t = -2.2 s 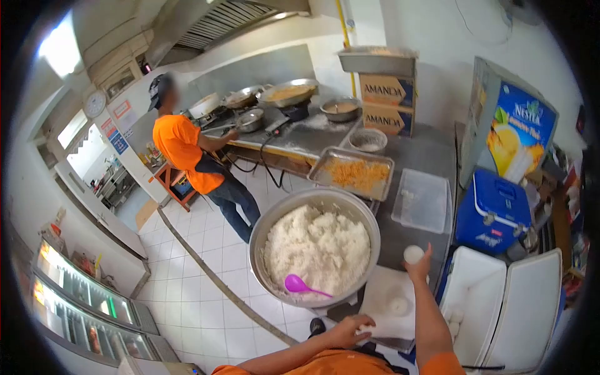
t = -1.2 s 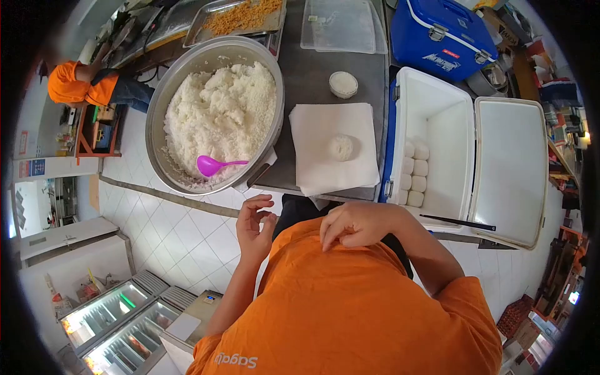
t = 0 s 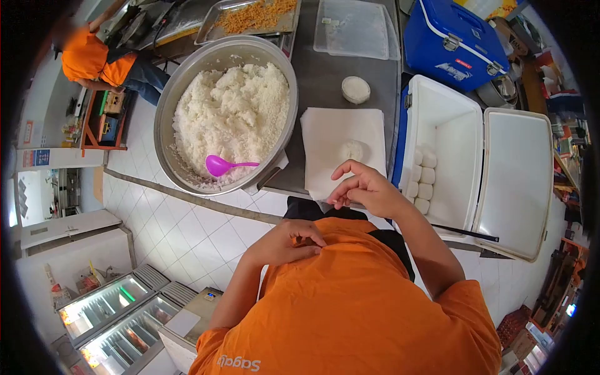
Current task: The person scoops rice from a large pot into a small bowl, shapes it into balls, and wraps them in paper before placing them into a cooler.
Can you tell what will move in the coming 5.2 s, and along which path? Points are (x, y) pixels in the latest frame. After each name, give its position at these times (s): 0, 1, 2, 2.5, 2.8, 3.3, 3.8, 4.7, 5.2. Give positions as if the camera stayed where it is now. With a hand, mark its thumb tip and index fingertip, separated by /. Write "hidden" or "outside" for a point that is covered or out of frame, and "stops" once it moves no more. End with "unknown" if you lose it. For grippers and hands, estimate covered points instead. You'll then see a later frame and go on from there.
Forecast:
rice ball: (352, 153) (352, 153) (352, 153) (352, 153) (352, 153) (352, 153) (355, 170) hidden hidden
white wrapping paper sheet: (343, 151) (343, 151) (334, 175) (339, 172) (339, 169) (331, 169) (337, 170) (348, 171) (325, 168)
left hand: (317, 251)/(324, 247) (304, 205)/(306, 192) (318, 178)/(315, 174) (331, 200)/(331, 182) (355, 211)/(351, 181) (342, 194)/(347, 176) (351, 214)/(349, 179) (358, 197)/(354, 168) (340, 193)/(334, 182)
right hand: (346, 196)/(335, 183) (359, 181)/(362, 171) (359, 190)/(359, 184) (358, 176)/(359, 174) (357, 173)/(365, 170) (363, 171)/(364, 172) (359, 178)/(360, 182) (346, 163)/(346, 156) (342, 183)/(346, 169)

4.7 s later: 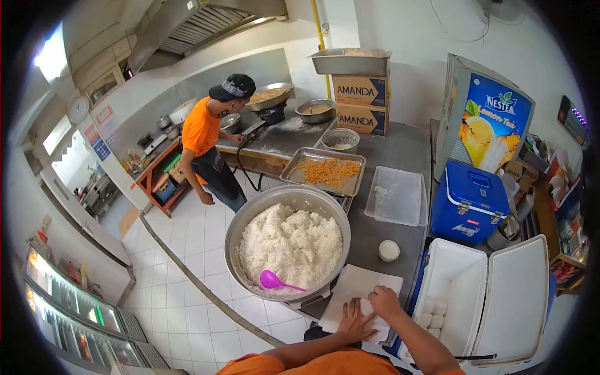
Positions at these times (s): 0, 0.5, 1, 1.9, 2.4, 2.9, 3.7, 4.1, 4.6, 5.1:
small white bowl: (388, 250) (388, 250) (388, 250) (388, 250) (388, 250) (386, 253) (332, 293) (219, 240) (219, 242) (223, 238)
purple rice scoop: (274, 281) (274, 281) (274, 281) (274, 281) (274, 281) (274, 281) (274, 281) (272, 279) (268, 267) (275, 263)
rice ball: hidden hidden (369, 303) (382, 292) (450, 283) (416, 295) hidden hidden hidden hidden
white wrapping paper sheet: (369, 313) (362, 313) (366, 309) (382, 292) (449, 284) (415, 296) hidden hidden hidden hidden
rice ball: (388, 249) (388, 249) (388, 249) (388, 249) (388, 249) (385, 252) (371, 300) stops
left hand: (374, 329)/(375, 308) (360, 326)/(357, 318) (353, 309)/(356, 301) (387, 297)/(378, 287) (403, 278)/(386, 249) (394, 262)/(377, 242) (333, 308)/(326, 278) (211, 247)/(216, 234) (208, 249)/(216, 235) (216, 244)/(217, 228)
right hand: (370, 303)/(371, 299) (364, 318)/(369, 308) (374, 312)/(377, 309) (387, 298)/(388, 296) (443, 284)/(449, 281) (414, 289)/(416, 283) (397, 264)/(400, 257) (286, 281)/(289, 281) (274, 275)/(276, 265) (278, 277)/(284, 266)

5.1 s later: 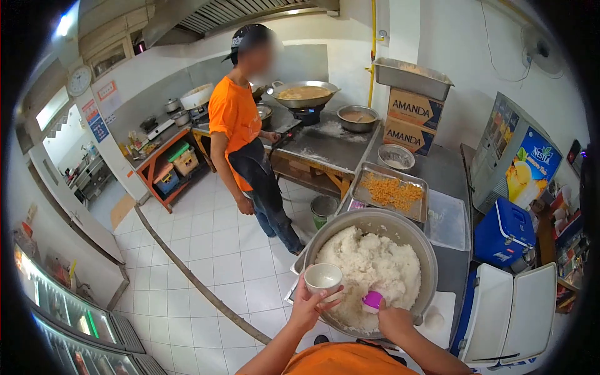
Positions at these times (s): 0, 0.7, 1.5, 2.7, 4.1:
small white bowl: (322, 279) (319, 292) (320, 292) (357, 288) (343, 285)
purple rice scoop: (373, 300) (379, 309) (371, 311) (374, 288) (383, 281)
left hand: (328, 293)/(314, 268) (303, 289)/(312, 274) (314, 288)/(316, 275) (352, 288)/(354, 272) (337, 279)/(344, 271)
right hand: (385, 316)/(386, 302) (394, 321)/(396, 321) (375, 311)/(375, 313) (393, 298)/(392, 301) (393, 298)/(398, 282)

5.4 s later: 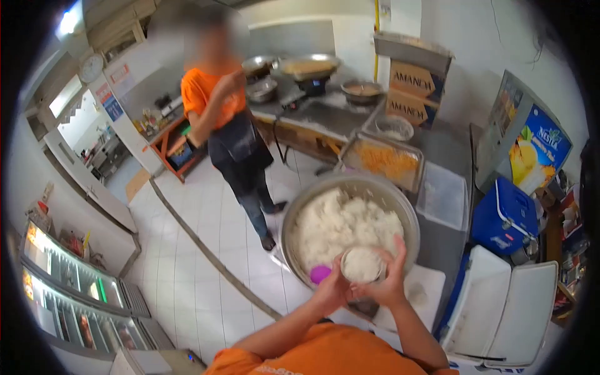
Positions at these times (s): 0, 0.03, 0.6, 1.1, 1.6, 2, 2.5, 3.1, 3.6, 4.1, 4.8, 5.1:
small white bowl: (362, 266) (372, 267) (433, 240) (435, 246) stops
white wrapping paper sheet: (415, 296) (415, 296) (415, 296) (415, 296) (415, 296) (417, 306) (419, 310) (428, 313) (432, 312) (425, 314) (424, 310) (425, 316)
rice ball: (362, 264) (372, 266) (433, 239) (435, 245) stops
left hand: (335, 260)/(350, 255) (345, 264)/(359, 260) (497, 334)/(505, 312) (493, 369)/(496, 361) (389, 328)/(389, 322) (394, 321)/(394, 316) (396, 314)/(397, 311) (422, 322)/(423, 305) (421, 325)/(426, 305) (408, 326)/(418, 307) (413, 332)/(424, 310) (420, 329)/(429, 308)
right hand: (354, 283)/(393, 235) (365, 282)/(406, 236) (433, 251)/(453, 231) (455, 261)/(457, 245) (431, 331)/(431, 326) (414, 332)/(423, 323) (425, 323)/(427, 316) (429, 311)/(426, 318) (434, 278)/(444, 274) (425, 321)/(429, 314) (432, 294)/(433, 279) (425, 297)/(428, 291)

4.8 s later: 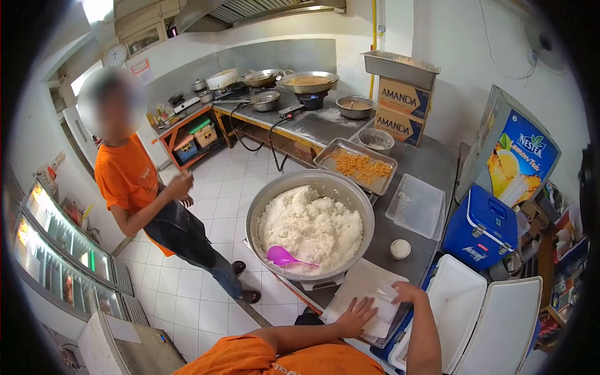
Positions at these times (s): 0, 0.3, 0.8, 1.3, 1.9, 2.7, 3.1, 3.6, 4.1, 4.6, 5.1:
small white bowl: (400, 249) (400, 249) (400, 249) (400, 249) (400, 249) (400, 249) (400, 249) (400, 249) (403, 247) (365, 293) (363, 295)
rice ball: hidden hidden hidden (373, 300) (377, 300) (406, 292) (421, 318) (419, 310) (418, 305) hidden hidden
white wrapping paper sheet: (380, 310) (377, 315) (372, 310) (372, 301) (377, 298) (409, 292) (430, 317) (424, 308) (421, 303) hidden hidden
rice ball: (400, 248) (400, 248) (400, 248) (400, 248) (400, 248) (400, 248) (400, 248) (400, 248) (404, 246) (394, 264) (376, 290)
left hand: (364, 330)/(377, 308) (371, 328)/(382, 306) (363, 325)/(369, 307) (353, 307)/(361, 299) (367, 291)/(368, 287) (401, 297)/(399, 288) (422, 320)/(421, 296) (405, 273)/(384, 247) (414, 257)/(396, 233) (379, 302)/(377, 277) (363, 307)/(361, 271)
right hand: (392, 297)/(395, 283) (380, 296)/(385, 291) (374, 309)/(376, 305) (375, 316)/(382, 310) (382, 308)/(384, 308) (403, 296)/(407, 295) (422, 324)/(425, 322) (431, 311)/(434, 305) (422, 311)/(427, 301) (434, 307)/(448, 291) (438, 285)/(442, 278)

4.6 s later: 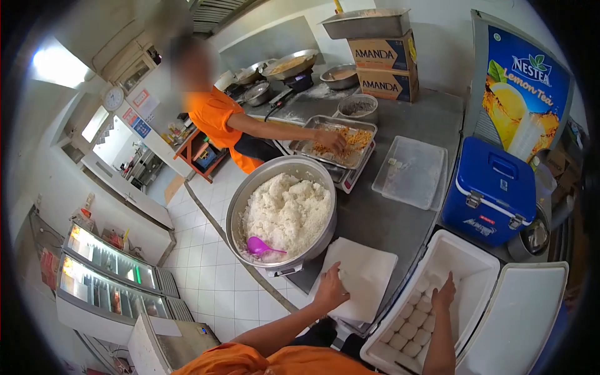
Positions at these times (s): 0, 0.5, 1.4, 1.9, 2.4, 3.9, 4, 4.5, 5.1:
small white bowl: (336, 278) (314, 284) (209, 215) (214, 209) (218, 218) (223, 219) (231, 222) (243, 215) (213, 211)
purple rice scoop: (260, 247) (260, 247) (267, 205) (265, 232) (264, 247) (268, 250) (264, 242) (256, 204) (252, 225)
rice ball: (359, 248) (318, 280) hidden hidden hidden hidden hidden hidden hidden
left hand: (349, 289)/(342, 262) (307, 297)/(303, 260) (205, 221)/(206, 208) (205, 216)/(207, 198) (206, 214)/(215, 205) (208, 212)/(218, 206) (218, 215)/(227, 210) (226, 208)/(238, 201) (197, 208)/(206, 200)
right hand: (436, 292)/(452, 272) (405, 277)/(412, 268) (262, 221)/(265, 210) (260, 243)/(264, 238) (259, 244)/(263, 247) (263, 248)/(267, 249) (260, 244)/(261, 244) (244, 217)/(249, 214) (251, 229)/(254, 225)

